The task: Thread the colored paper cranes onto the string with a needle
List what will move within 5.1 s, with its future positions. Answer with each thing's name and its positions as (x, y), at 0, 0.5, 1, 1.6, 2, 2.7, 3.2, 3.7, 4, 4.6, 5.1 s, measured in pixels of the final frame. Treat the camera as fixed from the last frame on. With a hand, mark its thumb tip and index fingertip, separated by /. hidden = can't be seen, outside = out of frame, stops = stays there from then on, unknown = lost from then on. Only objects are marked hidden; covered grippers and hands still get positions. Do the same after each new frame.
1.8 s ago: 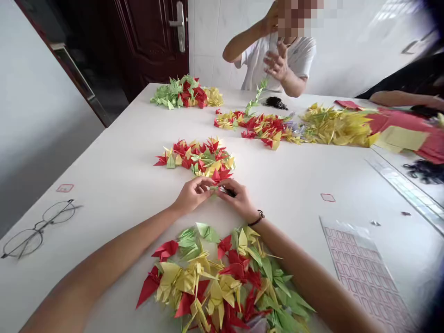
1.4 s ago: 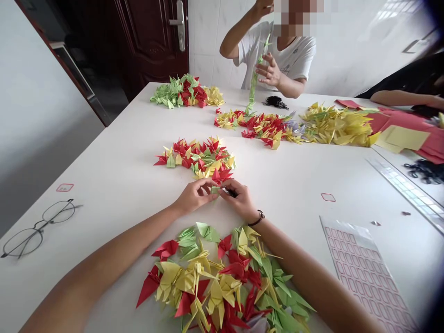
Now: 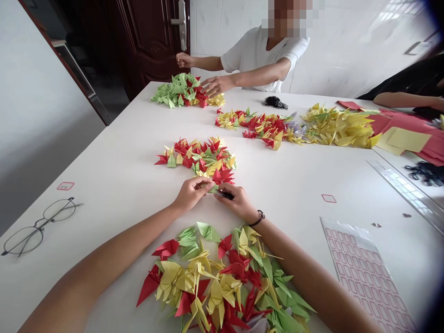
light green paper crane: (213, 190) (213, 187) (214, 192) (213, 187) (212, 186) (210, 185) (209, 183) (203, 181) stops
left hand: (214, 185)/(213, 184) (213, 184)/(214, 183) (216, 187)/(215, 186) (217, 190)/(218, 185) (216, 187)/(211, 188) (216, 189)/(213, 184) (214, 185)/(212, 186) (210, 182)/(203, 185) stops
right hand: (217, 196)/(217, 195) (220, 188)/(219, 193) (218, 190)/(220, 195) (221, 189)/(224, 193) (219, 189)/(221, 192) (217, 192)/(219, 193) (216, 193)/(217, 191) (219, 189)/(215, 186) (219, 191)/(215, 188) stops

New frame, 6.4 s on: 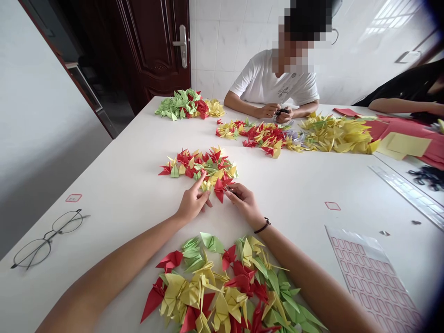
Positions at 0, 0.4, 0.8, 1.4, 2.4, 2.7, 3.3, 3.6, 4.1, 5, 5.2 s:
light green paper crane: (212, 241) (212, 241) (212, 241) (214, 248) (217, 197) stops
black-handled needle tool: (234, 191) (234, 191) (233, 192) (233, 192) (243, 196) (234, 200) stops
left hand: (212, 191)/(203, 173) (221, 218)/(227, 217) (229, 247)/(236, 231) (219, 253)/(224, 249) (217, 201)/(214, 194) (220, 202)/(215, 193) (223, 206)/(222, 195) (222, 202)/(220, 189) (224, 203)/(221, 200) (224, 204)/(222, 194) (224, 204)/(222, 193)
right hand: (226, 192)/(226, 191) (227, 192)/(226, 191) (226, 192)/(225, 190) (225, 192)/(224, 190) (233, 191)/(233, 193) (221, 200)/(232, 203) (223, 201)/(231, 202) (223, 201)/(232, 202) (222, 202)/(229, 202) (224, 195)/(223, 190) (222, 198)/(222, 197)

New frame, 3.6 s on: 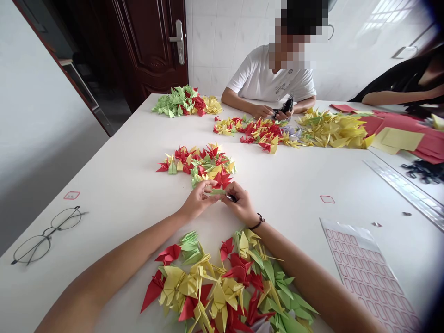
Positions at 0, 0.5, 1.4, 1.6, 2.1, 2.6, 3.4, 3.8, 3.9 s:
light green paper crane: (217, 192) (216, 194) (216, 193) (215, 194) (215, 190) (214, 188) (206, 183) stops
left hand: (220, 197)/(217, 184) (221, 197)/(218, 195) (221, 199)/(219, 189) (221, 199)/(219, 188) (219, 194)/(216, 186) (219, 193)/(217, 191) (212, 186)/(210, 186) stops
right hand: (221, 196)/(229, 197) (220, 197)/(226, 197) (221, 190)/(221, 185) (219, 193)/(219, 192) (219, 194)/(224, 198) (218, 194)/(222, 197) (217, 193)/(216, 192) stops

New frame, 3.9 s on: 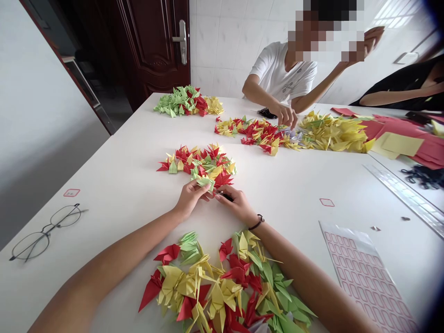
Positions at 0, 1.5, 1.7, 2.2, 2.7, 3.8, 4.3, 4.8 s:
right hand: (216, 195)/(216, 194) (217, 195)/(215, 198) (217, 195)/(215, 198) (216, 196)/(214, 197) (217, 194)/(216, 197) (217, 194)/(216, 199) (217, 196)/(218, 203) (221, 193)/(223, 198)

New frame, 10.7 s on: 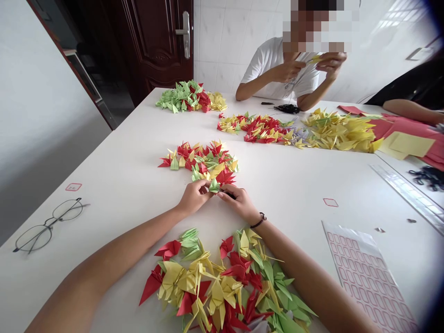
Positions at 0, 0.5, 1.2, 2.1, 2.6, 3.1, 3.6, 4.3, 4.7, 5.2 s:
light green paper crane: (214, 186) (214, 186) (213, 185) (217, 188) (212, 185) (212, 187) (213, 187) (211, 191) (208, 185) (206, 183)

